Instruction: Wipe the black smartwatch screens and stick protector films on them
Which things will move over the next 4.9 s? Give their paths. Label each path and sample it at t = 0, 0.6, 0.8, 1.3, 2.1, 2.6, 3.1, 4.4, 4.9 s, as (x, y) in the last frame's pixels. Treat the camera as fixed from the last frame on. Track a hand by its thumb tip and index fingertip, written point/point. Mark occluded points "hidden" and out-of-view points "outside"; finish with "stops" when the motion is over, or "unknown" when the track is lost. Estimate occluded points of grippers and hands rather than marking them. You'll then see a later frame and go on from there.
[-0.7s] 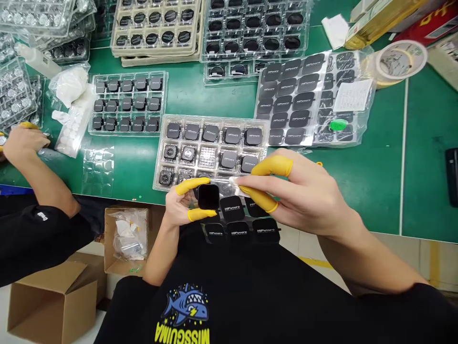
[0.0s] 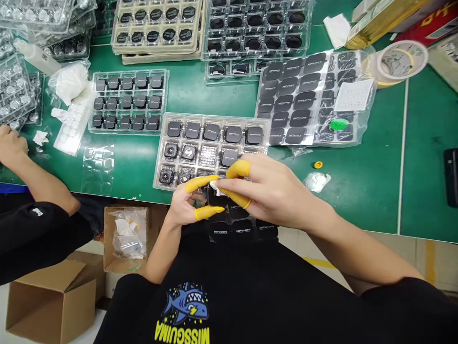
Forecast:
black smartwatch body: (216, 195) (214, 198) (208, 196) (213, 189) (211, 189) (206, 192) (220, 205) (221, 212) (223, 212)
white cleaning wipe: (216, 186) (207, 191) (205, 203) (221, 180) (210, 199) (370, 165) (370, 186) stops
clear sheet of black protector films: (242, 222) (238, 226) (237, 227) (235, 212) (232, 217) (232, 205) (244, 209) (244, 197) (246, 202)
left hand: (221, 215)/(215, 179) (222, 218)/(216, 182) (222, 218)/(215, 183) (222, 205)/(213, 176) (220, 210)/(213, 177) (214, 210)/(207, 178) (227, 225)/(225, 191) (222, 225)/(227, 199) (225, 226)/(231, 201)
right hand: (226, 186)/(216, 186) (217, 193)/(210, 194) (214, 199)/(208, 203) (233, 179)/(228, 186) (224, 196)/(211, 201) (370, 171)/(371, 165) (375, 169)/(402, 158) (239, 189)/(241, 192) (240, 186)/(238, 184)

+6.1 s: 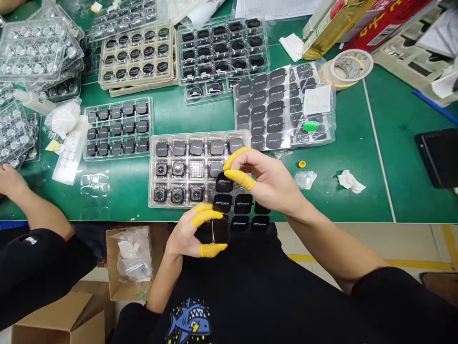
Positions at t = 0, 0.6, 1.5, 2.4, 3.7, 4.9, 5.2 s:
black smartwatch body: (220, 230) (219, 228) (207, 210) (206, 211) (205, 209) (205, 210) (203, 207)
clear sheet of black protector films: (241, 204) (241, 193) (218, 185) (218, 192) (218, 197) (218, 210) (218, 210)
left hand: (227, 244)/(223, 216) (226, 241)/(222, 215) (216, 224)/(206, 194) (216, 226)/(207, 195) (214, 227)/(205, 194) (216, 226)/(205, 196) (212, 224)/(202, 194)
right hand: (224, 172)/(235, 177) (239, 158)/(247, 162) (217, 206)/(222, 210) (213, 205)/(217, 209) (208, 201)/(211, 198) (197, 204)/(210, 199) (203, 191)/(207, 198)

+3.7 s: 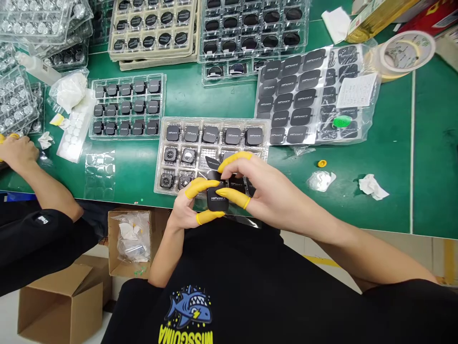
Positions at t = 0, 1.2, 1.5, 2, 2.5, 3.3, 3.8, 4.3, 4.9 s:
black smartwatch body: (218, 198) (218, 199) (215, 196) (212, 197) (216, 170) hidden hidden hidden hidden
black smartwatch body: (189, 156) (189, 156) (189, 156) (189, 156) (189, 156) (189, 156) hidden hidden (214, 202)
clear sheet of black protector films: (234, 187) (230, 201) (229, 201) (222, 202) (213, 193) (195, 218) hidden hidden (209, 172)
left hand: (224, 218)/(217, 183) (225, 217)/(216, 186) (222, 215)/(212, 183) (218, 217)/(209, 186) (199, 207)/(194, 192) (178, 231)/(175, 227) unknown
right hand: (222, 190)/(226, 187) (208, 192)/(222, 189) (216, 180)/(218, 188) (205, 203)/(215, 191) (217, 165)/(213, 158) (191, 162)/(193, 157) (191, 155)/(184, 151) (188, 152)/(178, 148) (215, 203)/(217, 192)

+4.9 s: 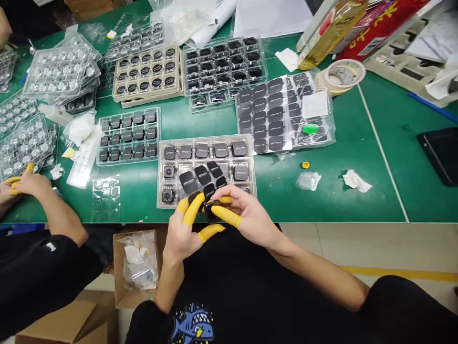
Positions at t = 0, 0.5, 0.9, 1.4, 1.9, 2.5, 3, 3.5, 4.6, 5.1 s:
black smartwatch body: (210, 209) (213, 224) (210, 229) (204, 226) (203, 225) (201, 218) (211, 212) (207, 214) (203, 210) (204, 208)
white cleaning wipe: (355, 181) (355, 181) (355, 181) (355, 181) (355, 181) (367, 171) (213, 208) (203, 209) (208, 202) (206, 201)
clear sheet of black protector films: (203, 183) (213, 191) (210, 196) (202, 196) (206, 198) (200, 189) (216, 183) (212, 185) stops
small clear film: hidden hidden hidden (242, 226) (304, 175) hidden hidden hidden hidden hidden
left hand: (216, 221)/(203, 195) (225, 234)/(210, 206) (227, 239)/(208, 212) (213, 237)/(193, 212) (208, 239)/(191, 211) (208, 233)/(191, 203) (227, 233)/(207, 198) (222, 231)/(208, 199) (220, 229)/(205, 195) (219, 226)/(205, 195)
right hand: (211, 209)/(212, 201) (210, 223)/(212, 216) (211, 224)/(213, 226) (252, 225)/(253, 224) (308, 169)/(311, 172) (365, 171)/(372, 176) (226, 211)/(203, 214) (216, 211)/(202, 213) (219, 201)/(205, 202) (216, 200)/(202, 202)

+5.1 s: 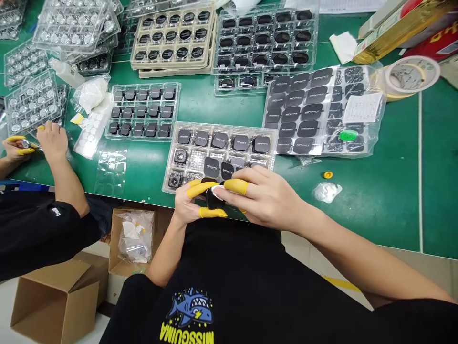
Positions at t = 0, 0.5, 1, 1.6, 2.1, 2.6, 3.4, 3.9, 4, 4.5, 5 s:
black smartwatch body: (215, 199) (215, 199) (215, 195) (209, 200) (202, 200) (212, 203) (209, 198) (212, 196) (214, 198) (213, 198) (212, 202)
white cleaning wipe: (218, 192) (208, 191) (217, 204) (227, 198) (231, 205) (212, 202) (204, 210) (217, 192) (214, 197) (208, 211) (209, 204)
clear sheet of black protector films: (224, 174) (222, 171) (224, 173) (224, 178) (218, 180) (224, 177) (220, 177) (221, 177) (227, 177) (238, 181) (226, 184)
left hand: (226, 219)/(216, 185) (226, 219)/(215, 184) (225, 215)/(215, 182) (218, 228)/(211, 185) (210, 227)/(205, 185) (222, 227)/(216, 186) (220, 215)/(213, 187) (222, 221)/(212, 185) (223, 223)/(214, 186) (219, 219)/(210, 186) (224, 227)/(217, 190)
right hand: (230, 193)/(214, 192) (226, 193)/(208, 192) (231, 206)/(213, 203) (249, 194)/(221, 194) (245, 205)/(226, 205) (227, 205)/(207, 202) (219, 213)/(204, 209) (230, 197)/(212, 192) (229, 200)/(211, 194) (221, 213)/(203, 210) (221, 208)/(205, 202)

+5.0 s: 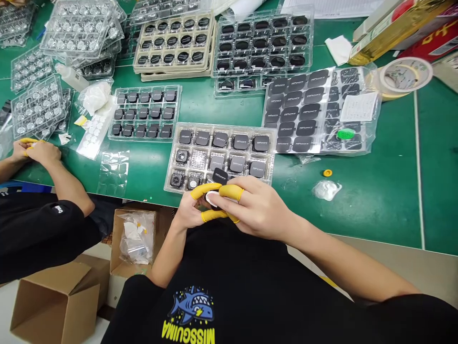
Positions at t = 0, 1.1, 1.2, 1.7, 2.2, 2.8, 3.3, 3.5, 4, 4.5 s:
black smartwatch body: (213, 200) (213, 199) (212, 198) (216, 201) (213, 199) (217, 197) (216, 198) (213, 198) (213, 215) (220, 230)
white cleaning wipe: (211, 198) (237, 191) (241, 188) (218, 201) (231, 202) (224, 190) (216, 192) (238, 196) (237, 244) (222, 253)
clear sheet of black protector films: (228, 182) (232, 199) (233, 200) (229, 190) (234, 193) (229, 183) (228, 182) (231, 190) (233, 205) (232, 215)
left hand: (225, 224)/(219, 187) (220, 220)/(213, 187) (218, 220)/(211, 186) (219, 225)/(214, 188) (219, 224)/(212, 186) (224, 217)/(215, 185) (224, 220)/(215, 186) (223, 217)/(213, 185) (222, 240)/(210, 202) (231, 262)/(220, 218)
right hand: (222, 205)/(207, 199) (248, 198)/(230, 196) (253, 194)/(234, 191) (231, 206)/(216, 203) (249, 207)/(230, 204) (238, 194)/(221, 189) (232, 201)/(216, 197) (250, 198)/(230, 193) (253, 239)/(230, 243) (237, 252)/(216, 253)

